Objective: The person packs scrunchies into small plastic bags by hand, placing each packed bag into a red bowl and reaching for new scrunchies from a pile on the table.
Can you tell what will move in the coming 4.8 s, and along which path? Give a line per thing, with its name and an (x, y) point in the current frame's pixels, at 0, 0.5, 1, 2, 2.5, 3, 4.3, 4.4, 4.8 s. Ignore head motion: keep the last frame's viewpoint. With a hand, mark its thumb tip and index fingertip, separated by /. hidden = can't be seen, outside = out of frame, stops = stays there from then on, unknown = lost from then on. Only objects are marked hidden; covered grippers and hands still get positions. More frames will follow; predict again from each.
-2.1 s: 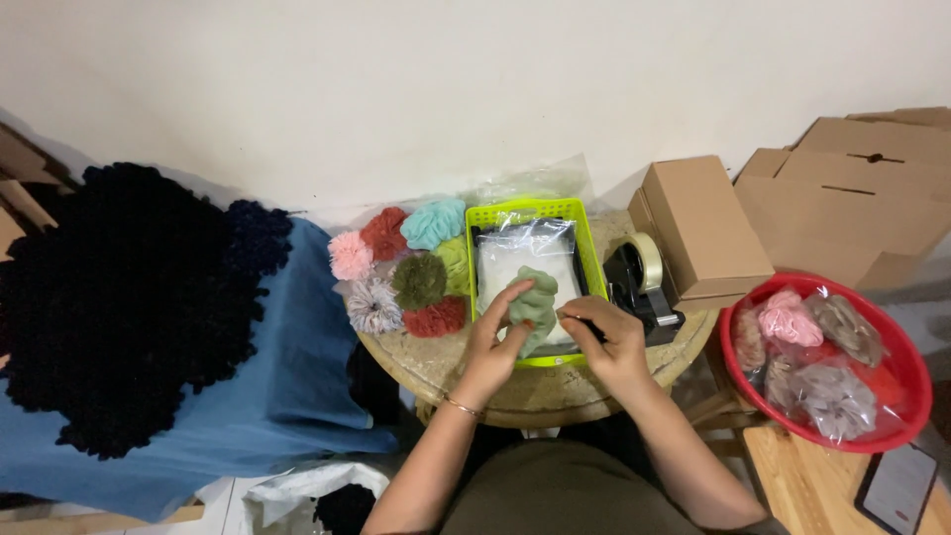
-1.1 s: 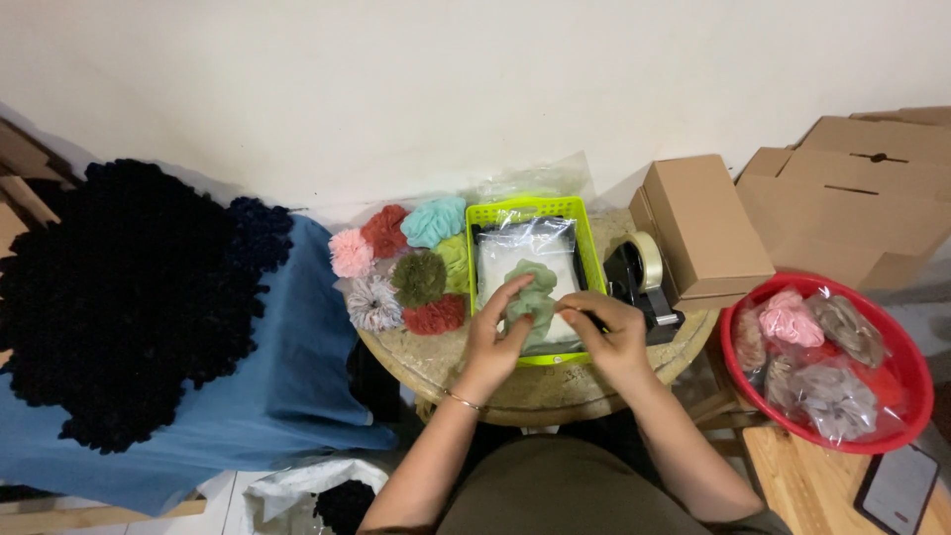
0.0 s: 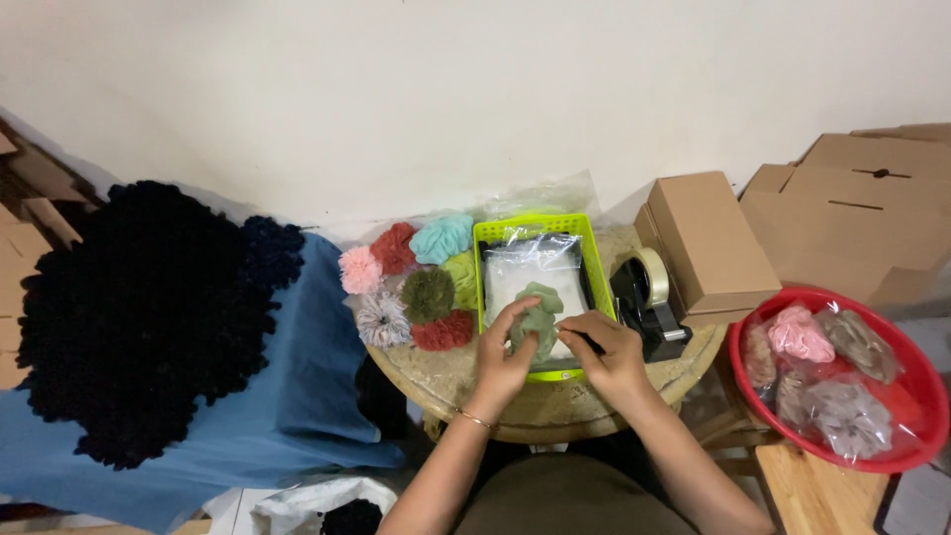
black thread snips: (587, 340) (601, 336) (588, 337) (592, 329) (566, 361) (581, 343) stops
left hand: (533, 332)/(538, 294) (535, 337)/(527, 286) (533, 345)/(536, 288) (533, 348)/(530, 287) (529, 313)/(531, 286) (540, 344)/(536, 296) (539, 343)/(530, 287) (532, 327)/(528, 290) (544, 333)/(539, 288)
right hand: (564, 330)/(558, 326) (574, 322)/(566, 320) (565, 337)/(557, 318) (568, 328)/(566, 314) (542, 367)/(532, 346) (553, 332)/(545, 325) (553, 343)/(548, 323) stops

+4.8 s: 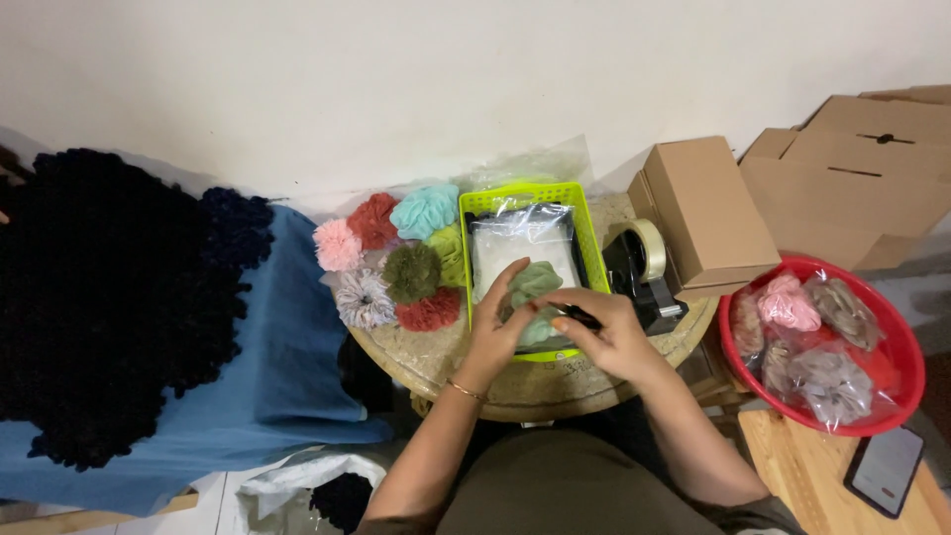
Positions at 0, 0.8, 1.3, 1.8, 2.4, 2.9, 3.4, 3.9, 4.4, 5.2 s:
sage green scrunchie: (535, 299) (533, 300) (539, 300) (527, 304) (496, 266) (486, 264) (540, 258) (632, 248) (650, 283) (580, 274)
black thread snips: (576, 315) (579, 307) (591, 302) (591, 307) (576, 353) (569, 372) (561, 391) stops
small clear plastic bag: hidden hidden hidden hidden hidden hidden hidden (525, 289) (525, 289) (533, 264)
left hand: (535, 302)/(529, 256) (530, 325)/(528, 258) (541, 316)/(539, 254) (523, 306)/(516, 258) (492, 260)/(471, 225) (471, 258)/(467, 242) (539, 250)/(550, 211) (517, 308)/(533, 285) (530, 315)/(533, 302) (553, 222)/(549, 223)
right hand: (548, 316)/(539, 297) (554, 303)/(547, 290) (567, 289)/(551, 278) (562, 300)/(555, 296) (555, 358)/(540, 335) (538, 387)/(521, 376) (561, 276)/(608, 197) (636, 231)/(654, 200) (657, 273)/(675, 242) (569, 264)/(559, 224)

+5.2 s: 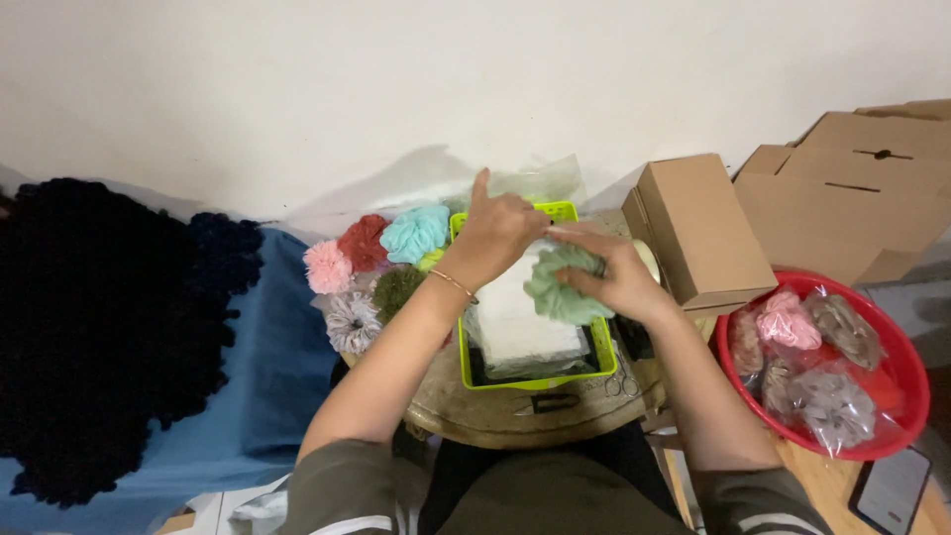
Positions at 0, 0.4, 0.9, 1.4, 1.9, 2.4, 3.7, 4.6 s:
sage green scrunchie: (569, 282) (628, 245) (653, 248) (642, 291) (609, 326) (601, 342) (603, 254) (606, 306)
small clear plastic bag: (525, 272) (533, 150) (560, 181) (519, 244) (531, 302) (534, 304) (557, 300) (565, 330)
left hand: (543, 230)/(540, 231) (473, 218)/(456, 197) (515, 251)/(522, 234) (514, 252)/(514, 241) (543, 286)/(542, 286) (526, 275)/(534, 255) (544, 292)/(555, 302) (563, 309)/(569, 313)
right hand: (558, 273)/(548, 233) (635, 222)/(618, 184) (670, 218)/(647, 202) (627, 288)/(638, 240) (596, 314)/(561, 286) (582, 335)/(566, 299) (589, 254)/(606, 208) (580, 309)/(565, 281)

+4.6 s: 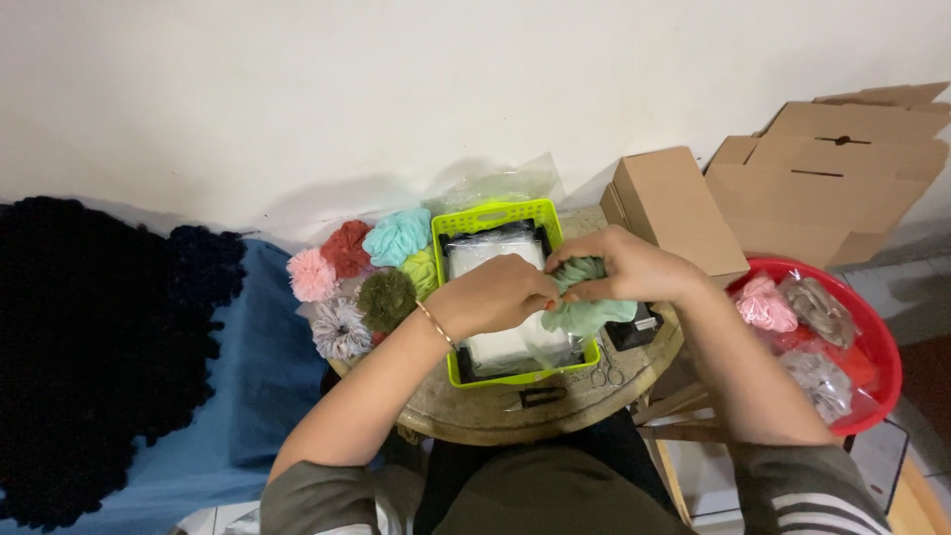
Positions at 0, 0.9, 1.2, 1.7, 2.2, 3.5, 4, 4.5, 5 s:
sage green scrunchie: (588, 296) (608, 254) (596, 288) (575, 275) (590, 237) (527, 253) (528, 247) (503, 232) (536, 273)
small clear plastic bag: (550, 321) (560, 292) (553, 311) (541, 310) (525, 216) (504, 224) (497, 223) (506, 227) (540, 272)
left hand: (547, 301)/(554, 305) (546, 296)/(549, 303) (554, 300)/(551, 308) (548, 263)/(562, 265) (535, 350)/(544, 354) (536, 261)/(500, 229) (452, 250)/(464, 216) (554, 272)/(527, 242) (433, 257)/(476, 232)
right hand: (563, 300)/(547, 273) (598, 235)/(607, 197) (579, 275)/(560, 248) (563, 294)/(557, 221) (579, 235)/(625, 174) (551, 281)/(570, 220) (556, 271)/(578, 231) (616, 266)/(560, 241) (587, 268)/(575, 257)

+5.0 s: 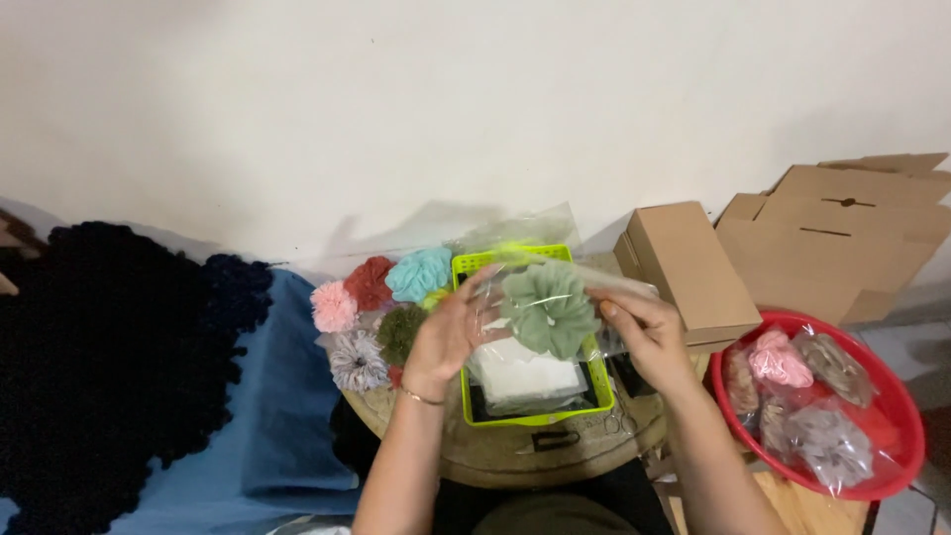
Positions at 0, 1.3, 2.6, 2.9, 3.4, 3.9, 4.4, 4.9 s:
sage green scrunchie: (548, 308) (547, 317) (553, 357) (568, 358) (548, 358) (546, 388) (544, 459) (546, 459)
small clear plastic bag: (553, 306) (559, 301) (551, 334) (573, 333) (550, 345) (546, 373) (544, 445) (546, 455)
left hand: (452, 287)/(492, 267) (540, 335)/(504, 291) (525, 305)/(513, 303) (550, 345)/(529, 285) (524, 306)/(527, 300) (536, 341)/(536, 330) (520, 411)/(527, 402) (512, 418)/(524, 408)
right hand: (598, 304)/(587, 293) (597, 289)/(583, 281) (599, 303)/(589, 308) (603, 300)/(594, 303) (582, 318)/(581, 320) (566, 347)/(567, 332) (569, 400)/(562, 392) (571, 418)/(567, 413)

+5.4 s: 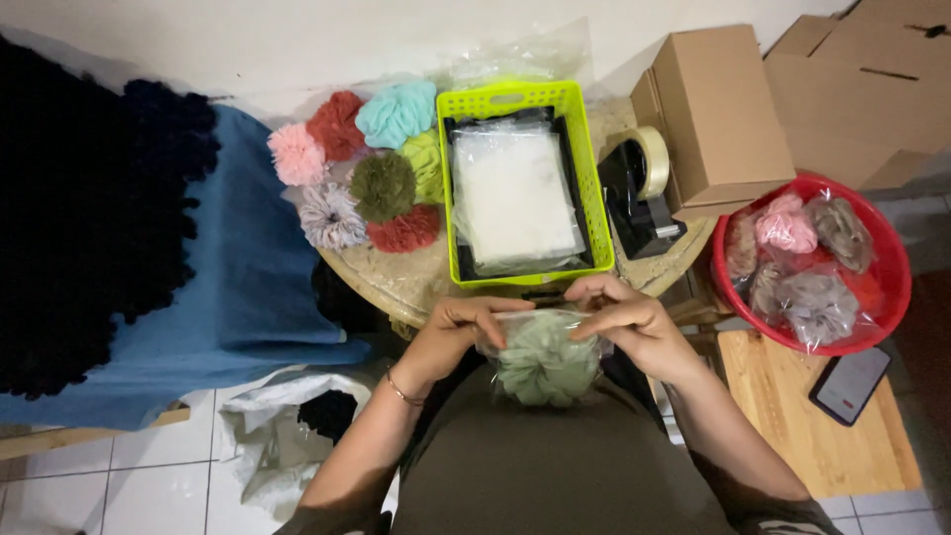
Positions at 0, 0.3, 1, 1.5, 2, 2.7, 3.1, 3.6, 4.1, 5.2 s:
sage green scrunchie: (547, 358) (545, 362) (543, 366) (543, 360) (541, 324) (555, 293) (575, 296) (924, 274) (793, 250) (818, 239)
small clear plastic bag: (547, 351) (545, 356) (541, 357) (540, 347) (538, 318) (550, 289) (569, 289) (923, 268) (795, 245) (819, 236)
left hand: (504, 330)/(507, 343) (503, 326)/(495, 358) (483, 341)/(480, 343) (542, 344)/(497, 263) (535, 333)/(451, 251) (557, 333)/(521, 264) (558, 324)/(534, 251) (500, 271)/(503, 256) (494, 271)/(497, 259) (521, 310)/(528, 302)
right hand: (588, 322)/(571, 334) (594, 333)/(580, 355) (567, 356)/(580, 345) (566, 352)/(576, 336) (542, 348)/(606, 243) (574, 335)/(589, 268) (580, 320)/(595, 288) (902, 296)/outside (767, 286)/(814, 261) (761, 266)/(768, 250)

